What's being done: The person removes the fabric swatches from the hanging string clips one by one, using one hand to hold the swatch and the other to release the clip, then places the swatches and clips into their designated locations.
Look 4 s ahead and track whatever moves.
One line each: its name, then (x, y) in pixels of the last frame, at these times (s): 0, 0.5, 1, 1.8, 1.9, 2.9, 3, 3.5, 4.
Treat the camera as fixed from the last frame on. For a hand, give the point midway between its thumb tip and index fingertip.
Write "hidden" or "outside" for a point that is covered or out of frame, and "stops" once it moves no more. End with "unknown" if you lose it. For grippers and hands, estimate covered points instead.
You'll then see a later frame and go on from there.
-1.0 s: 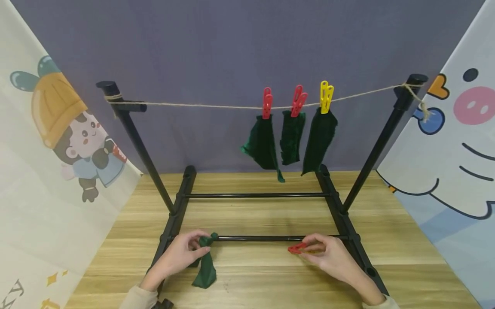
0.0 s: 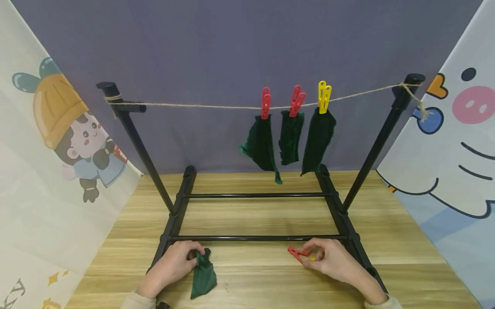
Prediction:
left hand: (201, 261) (195, 254) (199, 238) (207, 224) (208, 223) (220, 211) (221, 211) (225, 202) (231, 187)
right hand: (306, 260) (306, 255) (306, 242) (306, 222) (306, 219) (306, 190) (307, 185) (310, 165) (302, 147)

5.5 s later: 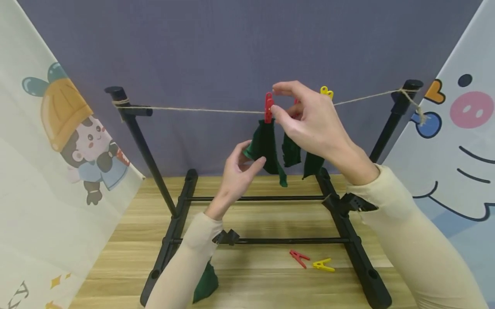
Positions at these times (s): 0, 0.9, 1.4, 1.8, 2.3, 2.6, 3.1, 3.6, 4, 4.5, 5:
triangular dark green fabric swatch: (265, 149) (269, 154) (272, 155) (272, 154) (271, 152) (269, 155) (266, 160) (264, 161) (263, 163) (260, 165) (259, 168)
red clothespin: (268, 107) (269, 108) (269, 109) (270, 108) (271, 103) (273, 99) (278, 96) (279, 103) (279, 114) (282, 126) (285, 140)
left hand: (264, 150) (263, 140) (266, 144) (267, 145) (266, 146) (265, 150) (261, 154) (260, 155) (258, 158) (257, 160) (255, 161)
right hand: (274, 99) (270, 99) (271, 100) (274, 100) (275, 96) (279, 92) (286, 89) (288, 97) (289, 110) (291, 124) (292, 141)

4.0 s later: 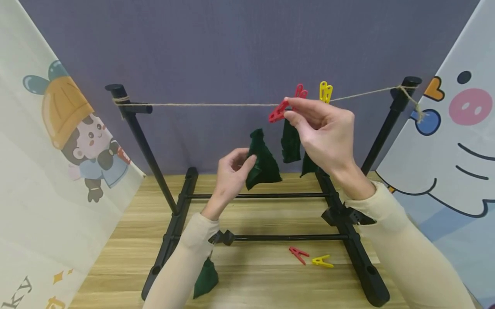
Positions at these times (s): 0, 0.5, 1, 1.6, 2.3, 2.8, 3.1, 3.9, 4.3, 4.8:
triangular dark green fabric swatch: (262, 160) (260, 163) (258, 166) (254, 171) (249, 177) (248, 181) (247, 191) (245, 217) (243, 228) (238, 240)
red clothespin: (278, 112) (281, 123) (284, 137) (285, 156) (287, 174) (288, 180) (289, 186) (295, 201) (298, 206) (295, 219)
left hand: (258, 155) (256, 157) (254, 158) (250, 164) (245, 171) (245, 176) (245, 185) (243, 210) (242, 219) (239, 231)
right hand: (288, 108) (290, 121) (291, 138) (292, 156) (294, 175) (296, 183) (297, 187) (304, 202) (308, 208) (304, 219)

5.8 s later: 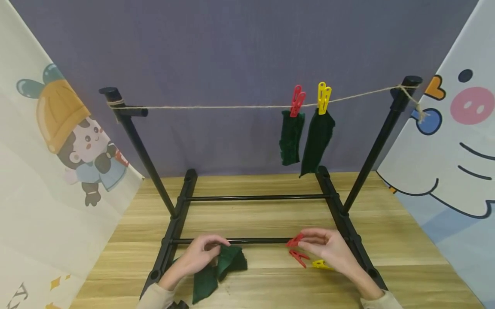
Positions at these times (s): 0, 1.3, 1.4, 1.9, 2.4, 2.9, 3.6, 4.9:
red clothespin: (295, 241) (294, 252) (295, 251) (289, 258) stops
left hand: (227, 249) (220, 257) (220, 257) (220, 255) (221, 254) (222, 245) (230, 232) (244, 203)
right hand: (303, 241) (300, 259) (301, 259) (297, 263) (297, 264) (299, 256) (301, 230) (313, 194)

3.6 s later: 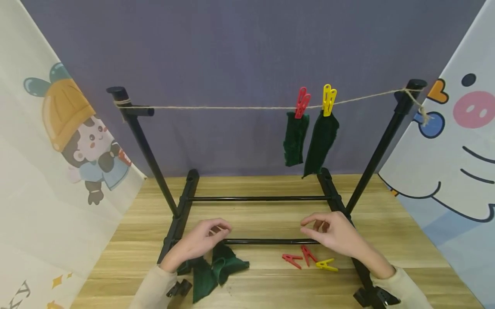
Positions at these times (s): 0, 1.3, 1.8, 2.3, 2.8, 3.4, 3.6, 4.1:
left hand: (233, 232) (247, 203) (256, 193) (262, 181) (276, 164) (281, 140) (283, 135) (293, 128)
right hand: (304, 231) (316, 195) (318, 177) (321, 153) (322, 127) (313, 93) (309, 88) (305, 87)

